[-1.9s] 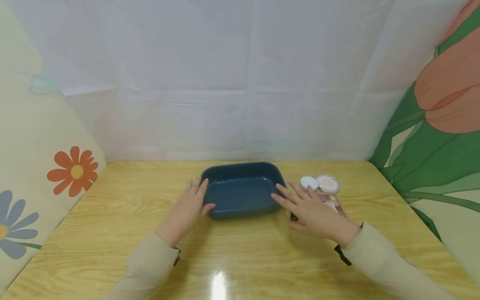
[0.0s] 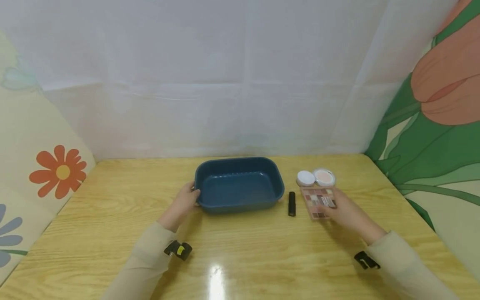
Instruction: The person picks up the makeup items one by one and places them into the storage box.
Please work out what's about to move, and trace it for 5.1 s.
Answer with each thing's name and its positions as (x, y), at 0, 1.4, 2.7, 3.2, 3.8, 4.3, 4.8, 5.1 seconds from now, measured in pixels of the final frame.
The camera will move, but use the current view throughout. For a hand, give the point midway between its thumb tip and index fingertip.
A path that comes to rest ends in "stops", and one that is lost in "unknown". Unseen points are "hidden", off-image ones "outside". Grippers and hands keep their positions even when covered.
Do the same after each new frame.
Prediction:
pink eyeshadow palette: (320, 203) (320, 202) (323, 202) (329, 205) (335, 206) (333, 203) (328, 197) (324, 195)
right hand: (322, 198) (320, 198) (324, 199) (340, 195) (351, 193) (346, 193) (344, 186) (341, 184)

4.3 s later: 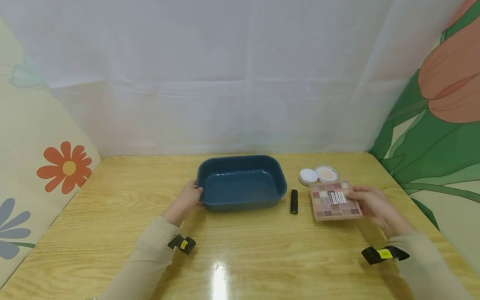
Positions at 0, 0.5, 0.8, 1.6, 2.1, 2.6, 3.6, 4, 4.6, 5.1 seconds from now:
pink eyeshadow palette: (335, 202) (330, 195) (326, 193) (317, 188) (307, 187) (299, 184) (278, 178) (272, 177) (263, 179) (257, 179)
right hand: (349, 192) (347, 185) (344, 183) (332, 178) (324, 176) (315, 175) (295, 167) (287, 167) (281, 168) (270, 169)

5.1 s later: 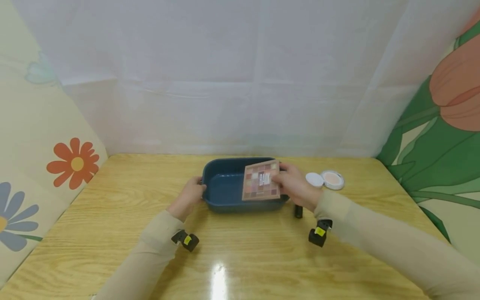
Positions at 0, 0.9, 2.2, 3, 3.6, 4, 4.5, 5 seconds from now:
pink eyeshadow palette: (262, 181) (252, 184) (241, 188) (228, 188) stops
right hand: (275, 172) (263, 172) (251, 183) (243, 190) (240, 195) (242, 189) (262, 172) (284, 171)

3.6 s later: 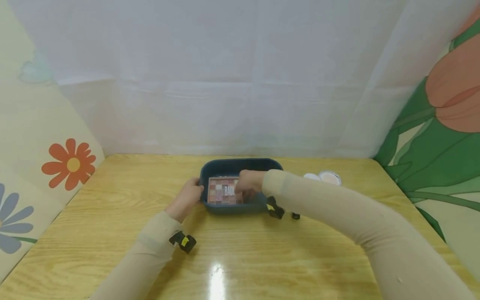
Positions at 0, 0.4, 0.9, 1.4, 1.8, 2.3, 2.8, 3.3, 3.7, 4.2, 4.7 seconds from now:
right hand: (238, 196) (240, 190) (260, 173) (282, 172) (288, 173) (297, 175) (302, 176) (307, 176) (308, 178) stops

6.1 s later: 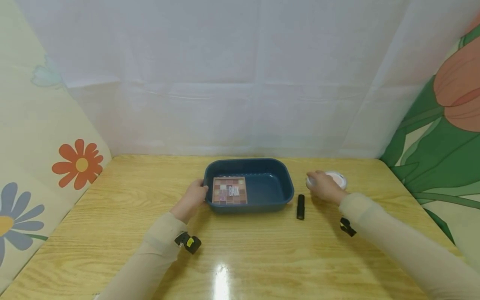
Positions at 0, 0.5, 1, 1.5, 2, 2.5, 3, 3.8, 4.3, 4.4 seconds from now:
small round white cosmetic jar: (313, 182) (314, 181) (314, 183) (317, 183) (317, 183) (318, 182) (314, 182) (306, 184) (297, 187) (296, 188)
right hand: (312, 180) (313, 182) (313, 183) (315, 183) (315, 182) (315, 182) (312, 182) (304, 184) (297, 186) (295, 187)

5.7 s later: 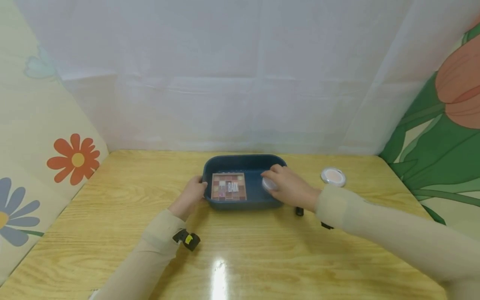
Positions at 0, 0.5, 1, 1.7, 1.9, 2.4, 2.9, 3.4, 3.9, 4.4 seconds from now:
small round white cosmetic jar: (270, 184) (264, 183) (256, 187) (255, 190) stops
right hand: (268, 185) (260, 183) (253, 188) (252, 192) (252, 193) (253, 195) (256, 192) (265, 184) (276, 180) (291, 176)

